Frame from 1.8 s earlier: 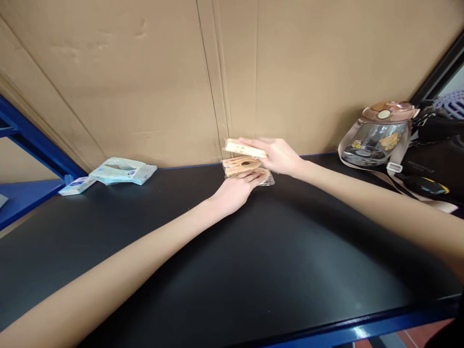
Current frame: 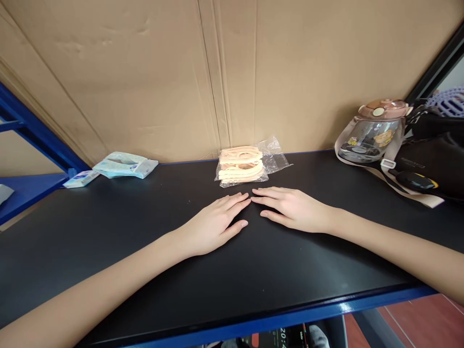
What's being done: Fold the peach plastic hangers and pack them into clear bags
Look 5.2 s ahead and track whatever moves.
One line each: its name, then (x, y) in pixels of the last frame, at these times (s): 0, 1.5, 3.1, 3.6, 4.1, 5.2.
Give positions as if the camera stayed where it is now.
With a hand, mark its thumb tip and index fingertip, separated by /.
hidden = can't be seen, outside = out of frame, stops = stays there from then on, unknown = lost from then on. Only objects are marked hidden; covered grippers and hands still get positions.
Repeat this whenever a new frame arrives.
clear plastic bag: (252, 158) (249, 155) (180, 126) (321, 147) (309, 156) (309, 156)
clear plastic bag: (242, 177) (242, 177) (242, 177) (242, 177) (249, 152) (221, 170)
bunch of peach folding hangers: (240, 156) (239, 155) (270, 228) stops
left hand: (247, 223)/(251, 200) (217, 150)/(218, 153) (158, 100)/(169, 113) (227, 148)/(220, 145) (233, 144)/(231, 145) (213, 169)/(202, 173)
right hand: (262, 214)/(251, 200) (271, 151)/(271, 156) (276, 160)/(269, 176) (352, 131)/(353, 139) (284, 178)/(267, 181) (250, 168)/(244, 164)

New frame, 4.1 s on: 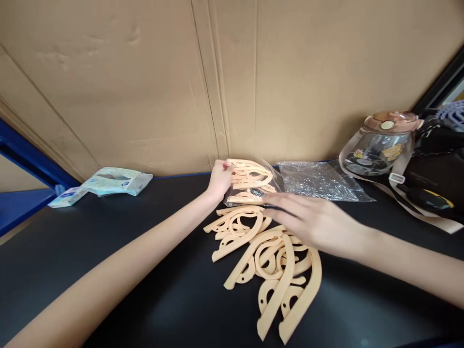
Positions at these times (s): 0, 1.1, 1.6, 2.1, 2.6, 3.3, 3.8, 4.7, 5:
clear plastic bag: (252, 181) (218, 215) (104, 143) (254, 161) (331, 170) (320, 166) stops
peach folding hanger: hidden hidden hidden hidden (242, 210) (266, 154) (295, 155) (243, 190) (247, 188)
peach folding hanger: hidden hidden (256, 216) (222, 253) stops
short peach hanger end piece: hidden hidden hidden hidden hidden (222, 161) (218, 174) hidden hidden
left hand: (233, 159)/(230, 158) (211, 195)/(199, 199) (98, 132)/(104, 124) unknown
right hand: (290, 205)/(272, 205) (253, 195)/(245, 188) (264, 209)/(266, 195) (288, 203)/(286, 195) (288, 178)/(282, 176) (248, 141)/(247, 142) (251, 134)/(254, 148) (257, 170)/(249, 170) (265, 172)/(260, 177)

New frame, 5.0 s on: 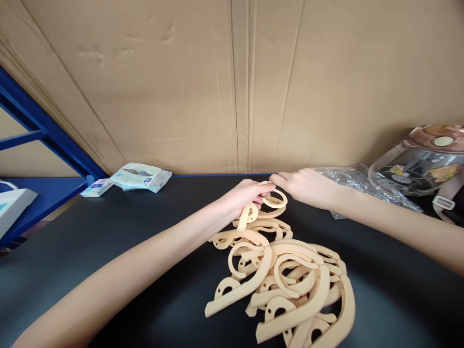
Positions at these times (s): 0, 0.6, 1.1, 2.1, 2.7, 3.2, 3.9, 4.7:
peach folding hanger: (268, 197) (270, 169) (266, 163) (274, 172) (256, 185) stops
long peach hanger arm piece: hidden hidden hidden hidden (309, 142) (280, 163) (291, 166) (292, 183)
short peach hanger end piece: hidden hidden hidden hidden hidden (261, 179) (218, 180) (213, 181)
left hand: (283, 191)/(264, 195) (269, 151)/(270, 161) (268, 155)/(262, 171) (273, 160)/(273, 174) (259, 165)/(257, 169) (272, 166)/(275, 169) (232, 168)/(230, 172) (253, 201)/(250, 198)
right hand: (289, 181)/(282, 187) (272, 156)/(263, 169) (286, 160)/(276, 158) (291, 167)/(283, 167) (318, 126)/(313, 134) (295, 166)/(292, 164) (290, 162)/(293, 172) (294, 175)/(287, 172)

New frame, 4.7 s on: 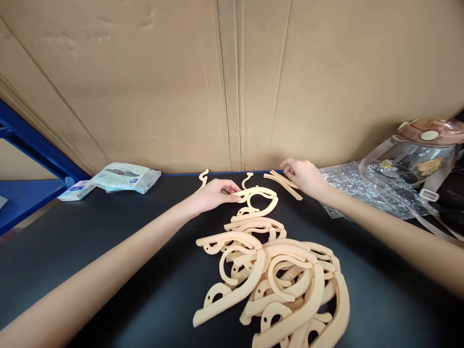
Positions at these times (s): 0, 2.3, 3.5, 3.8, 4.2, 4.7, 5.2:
peach folding hanger: (257, 201) hidden (241, 171) (234, 143) (234, 159) (223, 155) (221, 154)
long peach hanger arm piece: hidden hidden hidden (270, 159) (279, 176) (294, 172) (284, 173)
short peach hanger end piece: hidden (226, 174) (212, 178) stops
left hand: (245, 200)/(242, 197) (234, 158)/(229, 169) (253, 158)/(263, 163) (249, 157)/(256, 163) (244, 157)/(252, 166) (236, 150)/(244, 160) (233, 147)/(242, 157)

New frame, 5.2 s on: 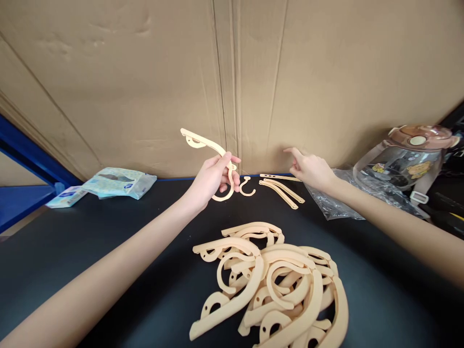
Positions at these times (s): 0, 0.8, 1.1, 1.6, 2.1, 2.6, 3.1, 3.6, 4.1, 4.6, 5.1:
peach folding hanger: (219, 159) (190, 142) (167, 129) (201, 152) (250, 194) (247, 180) (257, 186) (257, 173) hidden hidden hidden
long peach hanger arm piece: (281, 177) (291, 180) (289, 186) (286, 184) hidden hidden hidden (291, 189) stops
long peach hanger arm piece: hidden hidden hidden hidden hidden hidden hidden (297, 167) (271, 158) (264, 163) (262, 174)
short peach hanger end piece: hidden hidden hidden hidden hidden hidden hidden hidden hidden (238, 196) (247, 208)
left hand: (231, 152)/(240, 162) (195, 126)/(211, 134) (172, 115)/(189, 120) (210, 144)/(222, 147) (259, 193)/(255, 206) (249, 176)/(254, 174) (258, 165)/(252, 179) (258, 167)/(259, 178) (253, 162)/(259, 179) (249, 171)/(248, 182) (256, 172)/(252, 192)
right hand: (294, 167)/(285, 154) (287, 182)/(285, 184) (293, 181)/(277, 180) (279, 186)/(282, 174) (255, 183)/(254, 185) (269, 176)/(259, 165) (264, 168)/(260, 165) (287, 152)/(280, 160) (279, 147)/(278, 146) (279, 161)/(275, 161) (265, 179)/(255, 173)

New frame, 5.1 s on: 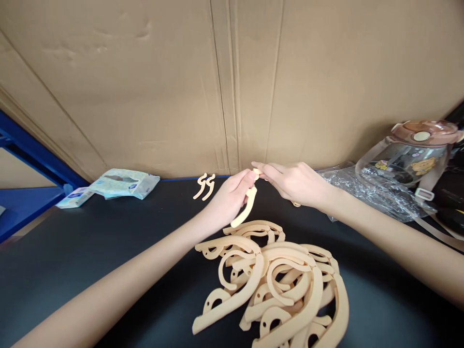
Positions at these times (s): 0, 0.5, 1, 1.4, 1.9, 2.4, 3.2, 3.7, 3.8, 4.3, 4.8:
peach folding hanger: (233, 276) (233, 276) (233, 276) (235, 270) (272, 174) (324, 207) (252, 200) (257, 206) (260, 211) (266, 231) (269, 192)
long peach hanger arm piece: (262, 173) (299, 163) (291, 181) hidden hidden hidden (294, 186) (294, 186) (294, 186) hidden hidden
short peach hanger end piece: (245, 206) (205, 185) (194, 195) stops
short peach hanger end piece: hidden hidden hidden hidden (225, 198) (246, 195) (211, 190) stops
long peach hanger arm piece: hidden hidden hidden hidden hidden hidden (275, 169) (279, 177) (286, 165) (295, 180) hidden
left hand: (255, 171)/(252, 191) (219, 170)/(213, 182) (220, 226)/(217, 217) (232, 227)/(227, 219) (243, 165)/(241, 175) (258, 165)/(254, 184) (267, 189)/(269, 201) (277, 201)/(274, 209) (278, 202)/(276, 208) (256, 189)/(266, 186) (261, 169)/(253, 190)
right hand: (265, 178)/(256, 171) (286, 141)/(285, 150) (307, 188)/(299, 191) (261, 216)/(256, 210) (267, 157)/(261, 153) (277, 166)/(271, 169) (286, 172)/(289, 167) (282, 181)/(278, 187) (285, 167)/(283, 176) (289, 168)/(289, 172) (263, 174)/(265, 181)

